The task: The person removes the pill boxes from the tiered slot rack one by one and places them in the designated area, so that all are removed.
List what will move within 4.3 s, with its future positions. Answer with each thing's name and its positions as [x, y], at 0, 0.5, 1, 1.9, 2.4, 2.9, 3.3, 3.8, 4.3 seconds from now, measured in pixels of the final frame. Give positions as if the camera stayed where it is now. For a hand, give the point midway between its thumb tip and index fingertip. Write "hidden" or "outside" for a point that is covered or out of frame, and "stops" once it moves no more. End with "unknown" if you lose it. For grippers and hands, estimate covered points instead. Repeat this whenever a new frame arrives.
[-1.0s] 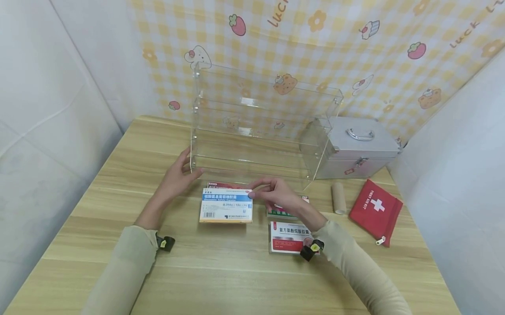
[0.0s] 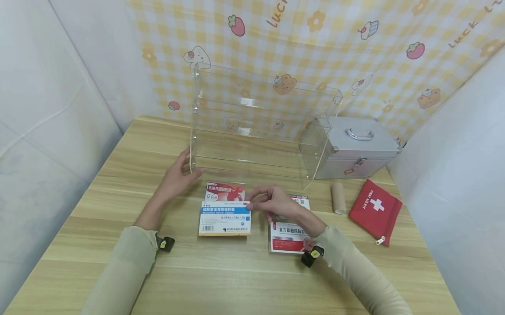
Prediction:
right hand: [245, 206] [244, 211] [244, 213] [243, 217] [242, 217] [242, 217] [242, 217] [242, 217] [250, 212]

